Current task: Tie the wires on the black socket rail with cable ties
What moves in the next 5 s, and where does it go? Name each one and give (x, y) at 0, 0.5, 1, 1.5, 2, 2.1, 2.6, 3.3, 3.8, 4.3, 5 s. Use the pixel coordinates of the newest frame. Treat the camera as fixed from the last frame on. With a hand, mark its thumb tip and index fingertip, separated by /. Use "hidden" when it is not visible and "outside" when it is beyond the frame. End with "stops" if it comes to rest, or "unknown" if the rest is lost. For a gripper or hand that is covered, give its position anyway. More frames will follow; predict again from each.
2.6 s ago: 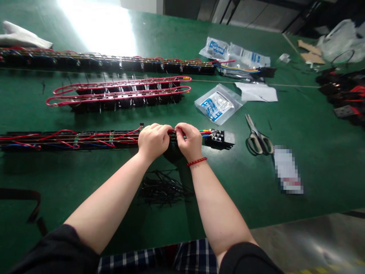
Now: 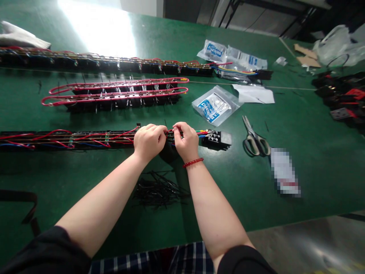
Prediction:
black cable tie: hidden hidden hidden (182, 191) (181, 192) (181, 192) (180, 193) (179, 194) (190, 193) (192, 170) (178, 119)
right hand: (176, 128)/(173, 129) (176, 128)/(172, 128) (177, 131)/(173, 130) (189, 196)/(188, 191) (190, 196)/(188, 196) (190, 196)/(188, 197) (188, 197)/(186, 196) (186, 197)/(183, 199) (197, 194)/(196, 194) (190, 170)/(192, 172) (177, 121)/(180, 124)

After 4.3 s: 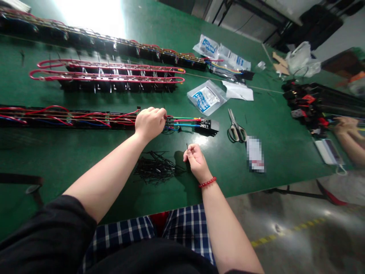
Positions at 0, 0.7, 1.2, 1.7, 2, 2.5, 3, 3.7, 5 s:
black cable tie: (187, 151) (177, 101) (167, 100) (168, 104) (170, 106) (167, 119) (167, 129) stops
left hand: (161, 117)/(164, 118) (159, 113)/(165, 110) (166, 110)/(166, 113) (165, 114)/(166, 118) (167, 117)/(168, 120) (164, 112)/(163, 104) (164, 117)/(163, 103) stops
right hand: (187, 150)/(188, 152) (176, 107)/(178, 110) (166, 115)/(168, 116) (166, 111)/(168, 110) (168, 110)/(172, 113) (177, 111)/(175, 117) (168, 119)/(170, 119) (171, 122)/(167, 123) (168, 124)/(167, 117)

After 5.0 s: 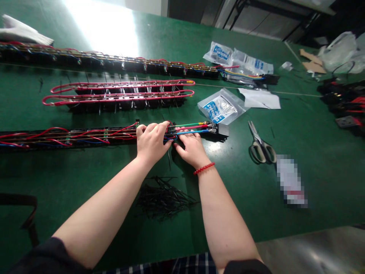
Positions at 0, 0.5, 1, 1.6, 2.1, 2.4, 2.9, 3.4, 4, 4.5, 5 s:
left hand: (170, 138)/(170, 123) (170, 137)/(171, 127) (171, 137)/(172, 127) (168, 138)/(173, 125) (168, 138)/(172, 127) (166, 139)/(172, 125) (166, 137)/(169, 128) (168, 142)/(171, 136) (173, 138)/(174, 128) (168, 132)/(171, 128) (168, 131)/(171, 128)
right hand: (175, 143)/(174, 134) (177, 140)/(174, 137) (179, 139)/(178, 138) (177, 139)/(174, 139) (174, 141)/(173, 138) (180, 141)/(176, 139) (197, 136)/(196, 124) (190, 140)/(185, 139) (190, 135)/(190, 141) (187, 139)/(184, 129) (178, 142)/(180, 126)

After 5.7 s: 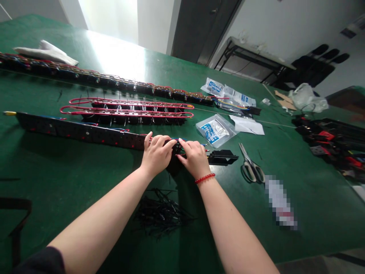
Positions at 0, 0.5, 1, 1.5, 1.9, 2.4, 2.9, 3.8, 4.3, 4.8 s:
right hand: (179, 154)/(179, 139) (180, 154)/(180, 141) (180, 155)/(176, 142) (181, 157)/(176, 144) (178, 157)/(185, 141) (185, 157)/(188, 142) (186, 157)/(188, 141) (175, 157)/(181, 146) (177, 152)/(179, 141) (180, 154)/(175, 152)

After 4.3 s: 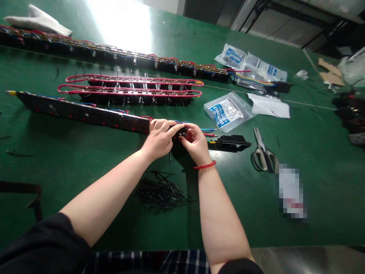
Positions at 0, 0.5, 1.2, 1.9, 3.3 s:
black socket rail with colored wires: (125, 122) (120, 121) (119, 129) (121, 125) (125, 132)
left hand: (172, 136)/(183, 125) (169, 131)/(178, 125) (174, 137)/(177, 121) (174, 135)/(175, 125) (169, 146)/(174, 128)
right hand: (180, 136)/(182, 124) (182, 138)/(178, 135) (181, 138)/(178, 137) (194, 134)/(193, 137) (184, 144)/(185, 140)

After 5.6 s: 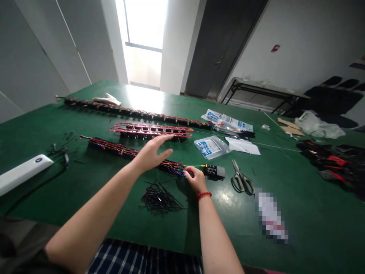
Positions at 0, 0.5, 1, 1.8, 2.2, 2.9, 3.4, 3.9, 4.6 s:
black socket rail with colored wires: (149, 160) (147, 162) (146, 163) (141, 162) stops
black cable tie: hidden hidden hidden hidden hidden (150, 186) (148, 180) (186, 201) (184, 197)
right hand: (186, 171)/(185, 171) (183, 171)/(185, 171) (189, 166)/(189, 172) (184, 195)/(182, 194) (185, 192)/(183, 193) (186, 191)/(183, 193) (185, 192)/(183, 194) (189, 190)/(186, 193) (190, 194)/(188, 192)

